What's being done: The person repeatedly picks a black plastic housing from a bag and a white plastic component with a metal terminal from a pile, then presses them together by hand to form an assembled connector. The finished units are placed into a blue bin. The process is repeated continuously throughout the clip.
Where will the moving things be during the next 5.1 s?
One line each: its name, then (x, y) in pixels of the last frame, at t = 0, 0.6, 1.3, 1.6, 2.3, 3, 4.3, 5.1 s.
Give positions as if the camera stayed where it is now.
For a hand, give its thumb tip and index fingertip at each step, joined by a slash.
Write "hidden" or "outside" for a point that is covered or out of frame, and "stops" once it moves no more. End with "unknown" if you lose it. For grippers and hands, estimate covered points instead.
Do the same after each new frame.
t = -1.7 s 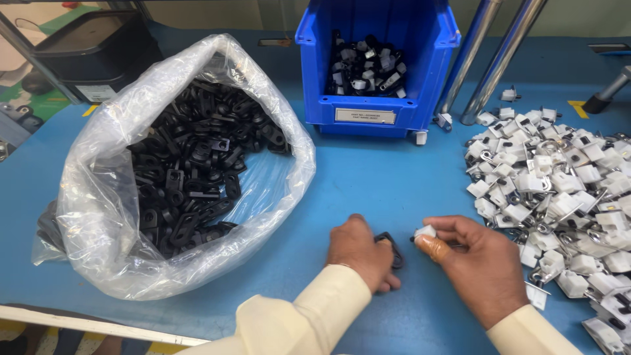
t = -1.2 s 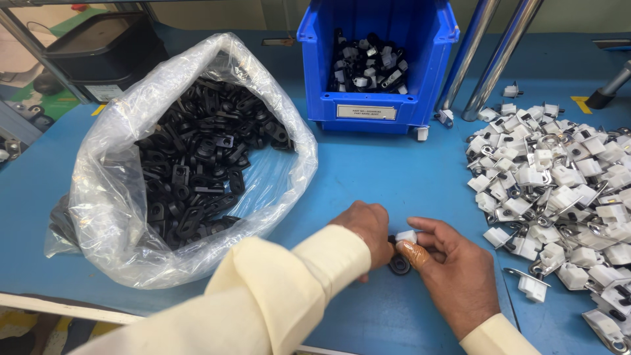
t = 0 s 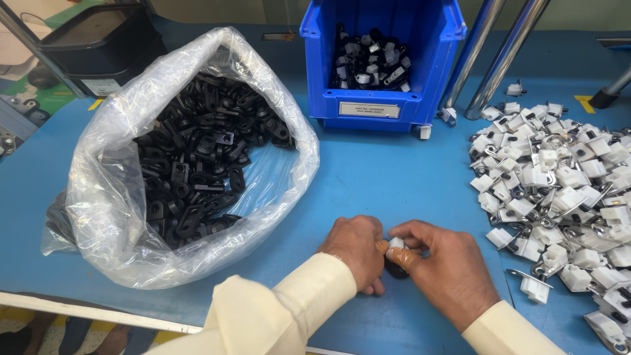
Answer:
black plastic housing: (395, 264) (388, 256) (388, 260) (387, 258) (384, 254) (381, 255) (389, 251) (394, 238)
left hand: (387, 245)/(382, 254) (381, 258)/(373, 263) (384, 252)/(368, 246) (385, 254)/(381, 241) (386, 257)/(374, 258) (395, 266)/(382, 267) (404, 259)/(388, 239) (402, 247)/(392, 230)
right hand: (388, 251)/(393, 228) (394, 243)/(388, 231) (390, 237)/(389, 225) (386, 236)/(389, 242) (393, 238)/(393, 245) (383, 237)/(391, 250) (410, 240)/(408, 242) (413, 240)/(407, 258)

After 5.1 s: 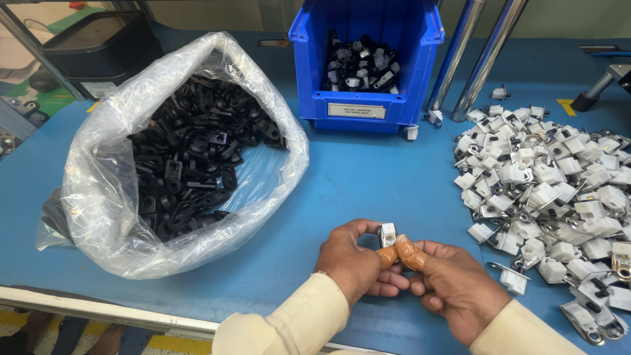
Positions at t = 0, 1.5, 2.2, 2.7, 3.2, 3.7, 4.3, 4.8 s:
black plastic housing: (385, 240) (385, 233) (396, 244) (412, 231) (413, 231) (415, 224) (421, 229) (403, 239)
white component with metal terminal: (387, 234) (384, 231) (395, 244) (414, 228) (415, 228) (416, 221) (417, 229) (409, 238)
left hand: (393, 249)/(384, 232) (396, 239)/(377, 225) (399, 252)/(397, 235) (406, 232)/(406, 237) (412, 238)/(404, 234) (420, 229)/(411, 230) (408, 218)/(405, 231) (407, 253)/(398, 233)
right hand: (404, 242)/(399, 260) (411, 237)/(403, 249) (416, 237)/(413, 237) (438, 219)/(422, 231) (437, 214)/(426, 228) (432, 224)/(424, 230) (433, 221)/(422, 221) (427, 230)/(412, 230)

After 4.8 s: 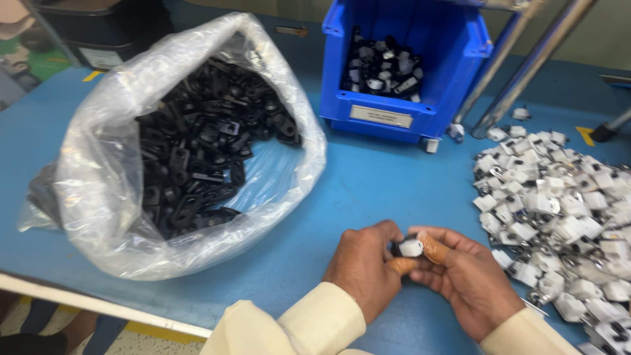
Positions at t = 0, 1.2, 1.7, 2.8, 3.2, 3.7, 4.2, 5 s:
black plastic housing: hidden hidden hidden (355, 231) (376, 253) (377, 254) (389, 261) (378, 255)
white component with metal terminal: (431, 145) (417, 234) (414, 269) (379, 261) (402, 256) (402, 247) (396, 244) (389, 256)
left hand: (408, 263)/(401, 242) (242, 186)/(232, 178) (244, 178)/(241, 160) (355, 223)/(342, 217) (373, 244)/(362, 240) (371, 245)/(358, 243) (381, 256)/(368, 262) (375, 252)/(372, 256)
right hand: (428, 241)/(412, 239) (408, 243)/(412, 220) (443, 256)/(448, 228) (374, 269)/(384, 245) (395, 261)/(407, 242) (399, 253)/(408, 236) (397, 254)/(402, 235) (393, 264)/(395, 246)

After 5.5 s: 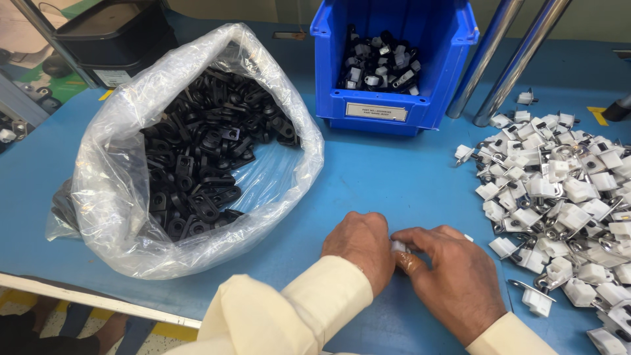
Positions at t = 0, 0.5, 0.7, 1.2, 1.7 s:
left hand: (389, 253)/(375, 247) (380, 264)/(378, 262) (381, 260)/(374, 260) (377, 246)/(369, 253) (383, 256)/(380, 240)
right hand: (401, 258)/(399, 236) (400, 248)/(390, 230) (394, 246)/(387, 232) (389, 243)/(387, 230) (387, 240)/(389, 236)

